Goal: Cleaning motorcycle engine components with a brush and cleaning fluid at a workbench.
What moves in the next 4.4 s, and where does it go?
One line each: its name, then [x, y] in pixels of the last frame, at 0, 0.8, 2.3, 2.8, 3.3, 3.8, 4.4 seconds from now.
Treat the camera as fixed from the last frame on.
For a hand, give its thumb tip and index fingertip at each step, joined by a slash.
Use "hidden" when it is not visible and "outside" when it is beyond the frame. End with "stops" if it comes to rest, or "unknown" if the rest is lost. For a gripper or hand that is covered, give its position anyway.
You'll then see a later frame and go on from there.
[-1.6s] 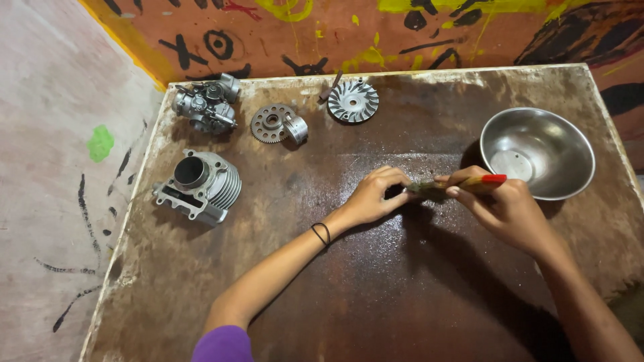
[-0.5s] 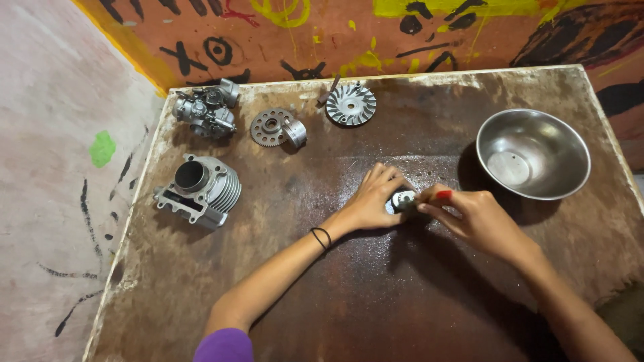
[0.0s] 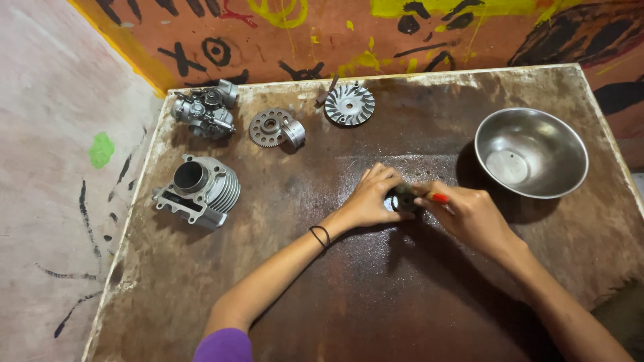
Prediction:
wooden brush with red tip: [421, 195] [418, 199] [414, 201] [416, 209] [442, 191] [435, 200] [428, 198]
right hand: [419, 206]/[417, 190] [418, 210]/[416, 198] [412, 212]/[412, 199] [410, 227]/[407, 213] [444, 201]/[442, 190] [431, 215]/[425, 203] [427, 211]/[425, 198]

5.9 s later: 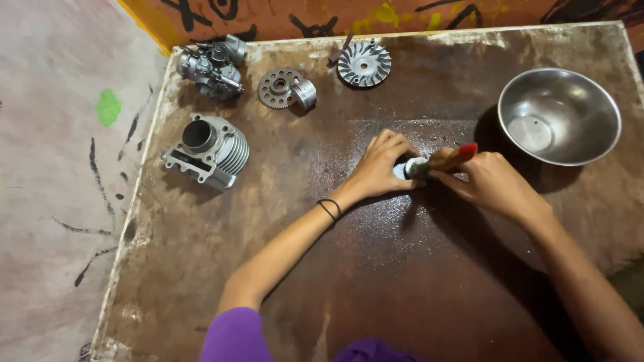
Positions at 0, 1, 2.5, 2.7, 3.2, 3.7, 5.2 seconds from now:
wooden brush with red tip: [443, 162] [436, 161] [428, 169] [432, 168] [435, 160] [423, 171] [434, 162]
right hand: [436, 177]/[434, 166] [430, 178]/[424, 161] [424, 179]/[420, 160] [432, 192]/[428, 178] [432, 175]/[429, 161] [421, 186]/[422, 168] [430, 180]/[428, 167]

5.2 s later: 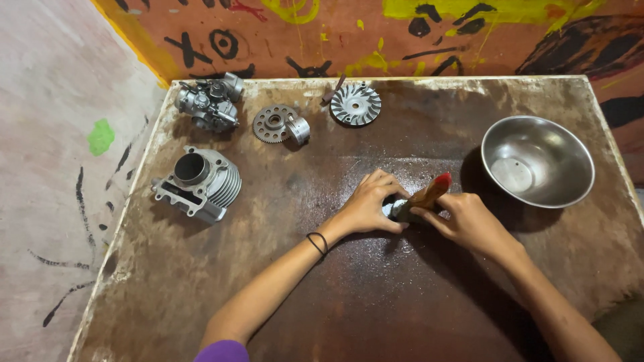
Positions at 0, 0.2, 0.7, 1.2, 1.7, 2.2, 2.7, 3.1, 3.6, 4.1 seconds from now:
right hand: [419, 215]/[417, 202] [422, 211]/[418, 198] [418, 213]/[415, 202] [416, 223]/[412, 210] [415, 223]/[413, 212] [416, 218]/[411, 203] [416, 224]/[412, 212] [422, 214]/[415, 205] [419, 227]/[418, 215] [420, 221]/[415, 209]

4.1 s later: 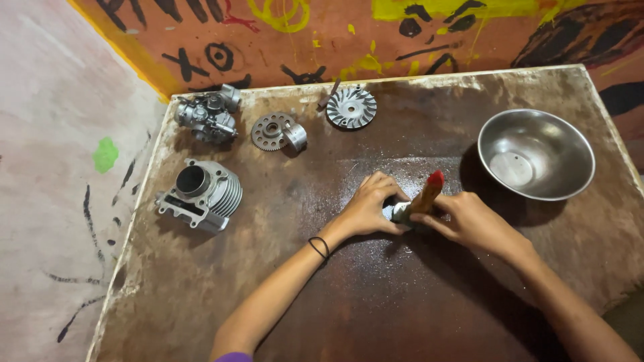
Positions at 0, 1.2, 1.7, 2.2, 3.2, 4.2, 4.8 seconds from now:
right hand: [418, 221]/[413, 209] [416, 209]/[415, 197] [416, 214]/[413, 202] [418, 221]/[408, 206] [420, 226]/[418, 215] [421, 236]/[418, 222] [424, 217]/[423, 206]

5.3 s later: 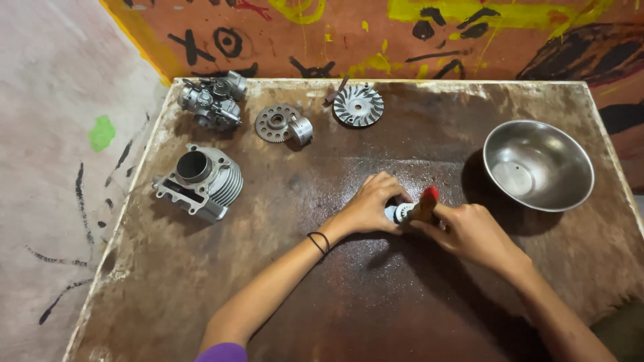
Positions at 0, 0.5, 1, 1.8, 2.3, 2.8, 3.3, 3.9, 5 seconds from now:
wooden brush with red tip: [424, 208] [432, 198] [442, 193] [422, 202] [419, 208] [417, 208] [418, 208] [424, 204] [426, 204]
right hand: [419, 228]/[422, 215] [428, 220]/[422, 206] [432, 214]/[428, 202] [415, 220]/[433, 218] [415, 226]/[417, 211] [414, 235]/[413, 222] [413, 233]/[414, 223] [416, 225]/[411, 214] [419, 228]/[418, 219]

